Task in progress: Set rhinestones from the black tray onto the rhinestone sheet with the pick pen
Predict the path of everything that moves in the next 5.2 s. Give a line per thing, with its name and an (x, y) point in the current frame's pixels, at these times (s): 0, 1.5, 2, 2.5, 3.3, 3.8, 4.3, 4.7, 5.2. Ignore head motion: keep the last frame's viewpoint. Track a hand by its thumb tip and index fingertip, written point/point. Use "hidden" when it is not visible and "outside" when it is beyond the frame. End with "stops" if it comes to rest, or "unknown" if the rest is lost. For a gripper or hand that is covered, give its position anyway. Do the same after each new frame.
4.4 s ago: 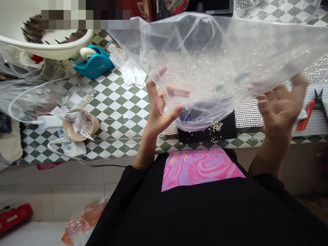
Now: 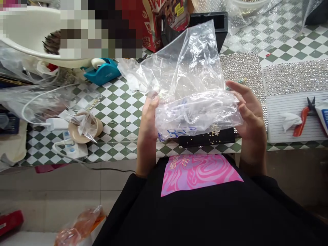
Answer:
clear plastic bag with blue writing: (187, 89) (306, 58) stops
left hand: (155, 96)/(160, 95) (184, 143)/(184, 141) (191, 142)/(192, 139) (193, 147)/(192, 144) (192, 146)/(192, 143) (192, 146)/(193, 142) (196, 157)/(205, 152) (196, 154)/(203, 149) (194, 152)/(196, 150)

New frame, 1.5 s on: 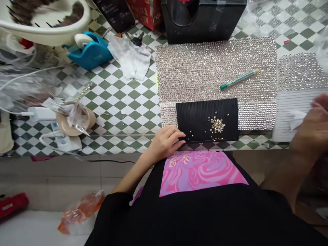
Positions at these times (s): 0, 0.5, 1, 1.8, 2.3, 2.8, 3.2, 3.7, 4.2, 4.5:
left hand: (185, 140)/(185, 137) (192, 138)/(193, 135) (193, 143)/(192, 140) (193, 142)/(193, 139) (192, 142)/(193, 138) (196, 153)/(206, 149) (197, 150)/(203, 146) (194, 148)/(197, 146) (200, 124)/(203, 123) (203, 121)/(206, 119)

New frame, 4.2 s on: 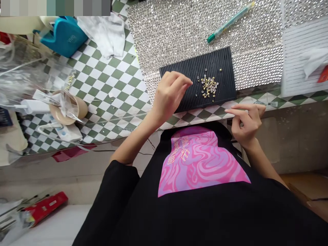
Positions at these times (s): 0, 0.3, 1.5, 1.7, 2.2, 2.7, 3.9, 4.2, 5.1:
left hand: (186, 87)/(190, 86) (191, 84)/(195, 83) (196, 89)/(197, 88) (198, 90)/(199, 82) (183, 80)/(189, 81) (161, 92)/(169, 86) (149, 81)/(156, 72) (121, 76)/(125, 69) (67, 95)/(77, 98)
right hand: (238, 114)/(226, 111) (247, 115)/(234, 111) (245, 117)/(234, 111) (249, 109)/(237, 102) (250, 86)/(242, 75) (238, 102)/(238, 95) (321, 36)/(323, 24) outside outside

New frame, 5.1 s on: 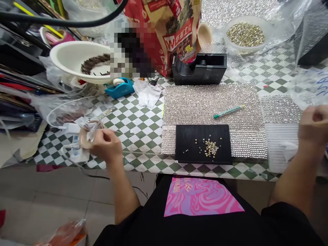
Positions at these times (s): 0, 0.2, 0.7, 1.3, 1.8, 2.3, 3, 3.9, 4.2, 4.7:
left hand: (106, 130)/(110, 132) (131, 118)/(125, 118) (142, 116)/(146, 120) (144, 115)/(148, 119) (144, 115)/(148, 118) (144, 116)/(148, 119) (146, 116)/(150, 119) stops
right hand: (300, 110)/(308, 122) (291, 100)/(296, 107) (259, 50)/(260, 58) (251, 50)/(251, 56) (258, 41)/(252, 44) (234, 44)/(241, 40) (236, 25)/(241, 18) (210, 75)/(210, 58) stops

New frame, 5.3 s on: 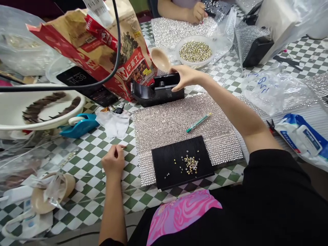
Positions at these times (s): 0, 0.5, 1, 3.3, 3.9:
left hand: (119, 147)/(124, 147) (120, 148)/(126, 149) (121, 149)/(127, 150) (124, 150)/(129, 151) (132, 149)/(135, 151)

